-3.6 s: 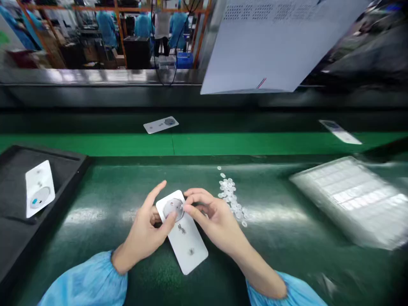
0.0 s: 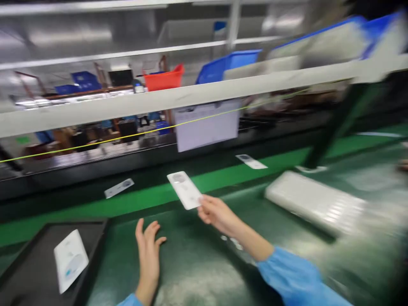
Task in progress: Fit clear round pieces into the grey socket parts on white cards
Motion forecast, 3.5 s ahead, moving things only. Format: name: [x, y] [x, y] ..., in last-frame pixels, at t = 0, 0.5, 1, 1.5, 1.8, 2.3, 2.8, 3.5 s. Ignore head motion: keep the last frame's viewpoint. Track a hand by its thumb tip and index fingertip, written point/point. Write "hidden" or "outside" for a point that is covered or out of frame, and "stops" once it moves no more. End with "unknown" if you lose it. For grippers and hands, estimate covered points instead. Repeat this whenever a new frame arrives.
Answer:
white card with grey round socket: [185, 190] [179, 168] stops
white card with grey round socket: [119, 188] [119, 188] [114, 196] [112, 201] [149, 201] [187, 243] [179, 237] [180, 244]
left hand: [147, 228]/[141, 220] [142, 212]/[131, 205] unknown
right hand: [193, 197]/[193, 202] [157, 254]/[156, 258] unknown

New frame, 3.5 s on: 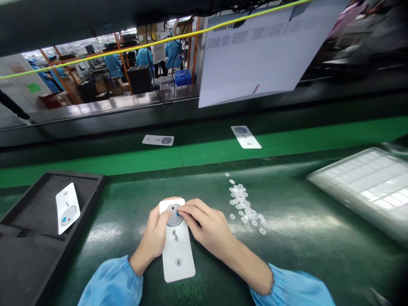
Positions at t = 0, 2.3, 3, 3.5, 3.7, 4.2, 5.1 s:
white card with grey round socket: [177, 240] [181, 238] [179, 242] [181, 243] [181, 245] [184, 246] [189, 247]
left hand: [169, 209]/[177, 202] [174, 208]/[179, 202] [188, 215]/[193, 217] [193, 223]/[195, 217] [193, 224]/[197, 218] [194, 227]/[192, 208] [190, 227]/[192, 209]
right hand: [184, 212]/[177, 212] outside [193, 219]/[190, 219] [190, 223]/[193, 228] [190, 223]/[193, 228] [193, 222]/[194, 231] [192, 221]/[203, 235]

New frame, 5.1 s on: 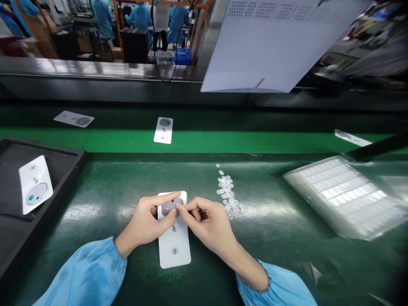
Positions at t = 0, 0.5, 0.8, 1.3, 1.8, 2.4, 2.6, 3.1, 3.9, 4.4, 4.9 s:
white card with grey round socket: [174, 230] [169, 220] [178, 174] [177, 124] stops
white card with grey round socket: [163, 130] [163, 130] [163, 130] [163, 130] [139, 121] [163, 218] [158, 216] [153, 229] [161, 231] [159, 226] [166, 228]
left hand: [178, 212]/[181, 195] [175, 197]/[171, 186] [147, 174]/[136, 159] [144, 154]/[139, 140] [146, 127]/[134, 126] [163, 193]/[156, 172] [161, 191]/[154, 177] [164, 204]/[165, 190] [164, 210]/[163, 185] [166, 201]/[156, 178] [169, 200]/[156, 178]
right hand: [181, 207]/[189, 219] [180, 206]/[179, 214] [180, 170]/[184, 183] [154, 205]/[164, 216] [159, 195]/[161, 200] [160, 201]/[162, 212] [157, 206]/[164, 219] [178, 204]/[166, 196] [172, 201]/[167, 205] unknown

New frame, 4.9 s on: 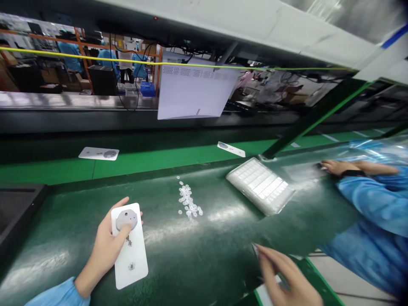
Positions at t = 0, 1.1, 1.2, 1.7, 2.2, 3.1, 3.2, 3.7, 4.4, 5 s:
white card with grey round socket: [129, 245] [118, 245] [118, 243] [120, 241] [120, 245] [115, 245] [115, 245] [118, 243] [85, 256] [35, 164]
left hand: [135, 218]/[126, 200] [144, 227]/[146, 222] [144, 226]/[147, 222] [146, 230]/[149, 221] [145, 235]/[144, 213] [144, 237]/[122, 200] [144, 238]/[122, 200] [139, 226]/[120, 199] [127, 213]/[119, 195] [100, 200]/[94, 191]
right hand: [261, 263]/[256, 252] [142, 221]/[144, 231] [143, 223]/[145, 232] [144, 228]/[147, 235] [143, 227]/[147, 232] [141, 228]/[149, 236] [141, 227]/[152, 235] [141, 227]/[147, 226] [130, 260]/[143, 266] [107, 198]/[109, 208]

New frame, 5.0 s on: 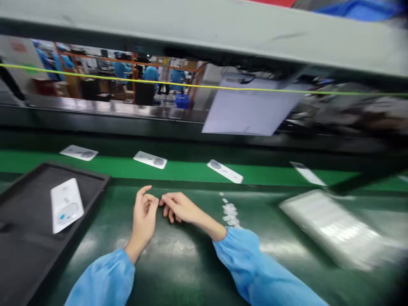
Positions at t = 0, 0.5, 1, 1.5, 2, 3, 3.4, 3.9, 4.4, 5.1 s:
white card with grey round socket: [225, 171] [228, 170] [195, 197] [183, 240] [188, 241] [189, 252] [191, 252] [196, 251] [196, 252] [193, 248]
left hand: [163, 196]/[157, 187] [170, 198]/[165, 191] [174, 203]/[165, 188] [187, 218]/[184, 216] [188, 223]/[185, 216] [179, 224]/[185, 221] [175, 222]/[179, 222] [185, 221]/[189, 221] [185, 221]/[189, 221] [185, 216]/[177, 202]
right hand: [165, 195]/[163, 205] [229, 178]/[237, 174] [197, 197]/[197, 200] [211, 214]/[198, 228] [210, 223]/[200, 229] [195, 232]/[190, 232] [199, 226]/[196, 232] unknown

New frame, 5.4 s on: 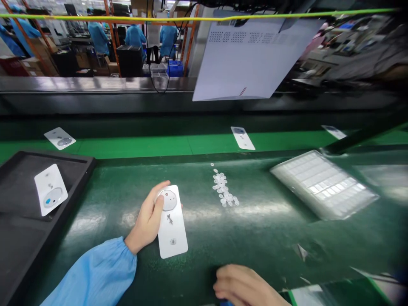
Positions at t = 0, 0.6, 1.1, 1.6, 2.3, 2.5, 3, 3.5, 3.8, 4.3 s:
white card with grey round socket: [171, 221] [171, 221] [172, 221] [173, 224] [167, 219] [164, 212] [141, 147] stops
white card with grey round socket: [243, 138] [243, 138] [243, 138] [243, 138] [243, 138] [243, 138] [243, 138] [189, 133] [182, 143] [178, 230]
left hand: [166, 196]/[164, 183] [177, 209]/[179, 200] [179, 209]/[180, 202] [181, 212]/[167, 184] [172, 197]/[162, 182] [164, 188]/[155, 176] [139, 177]/[134, 166] [158, 178]/[162, 172] [158, 162]/[151, 149] [176, 202]/[168, 183]
right hand: [218, 278]/[212, 284] [176, 203]/[179, 212] [177, 208]/[179, 212] [177, 203]/[178, 211] [184, 194]/[177, 212] [168, 224]/[171, 229] [172, 140]/[178, 143] [184, 134]/[190, 134] [185, 156]/[187, 156] [186, 185]/[182, 194]

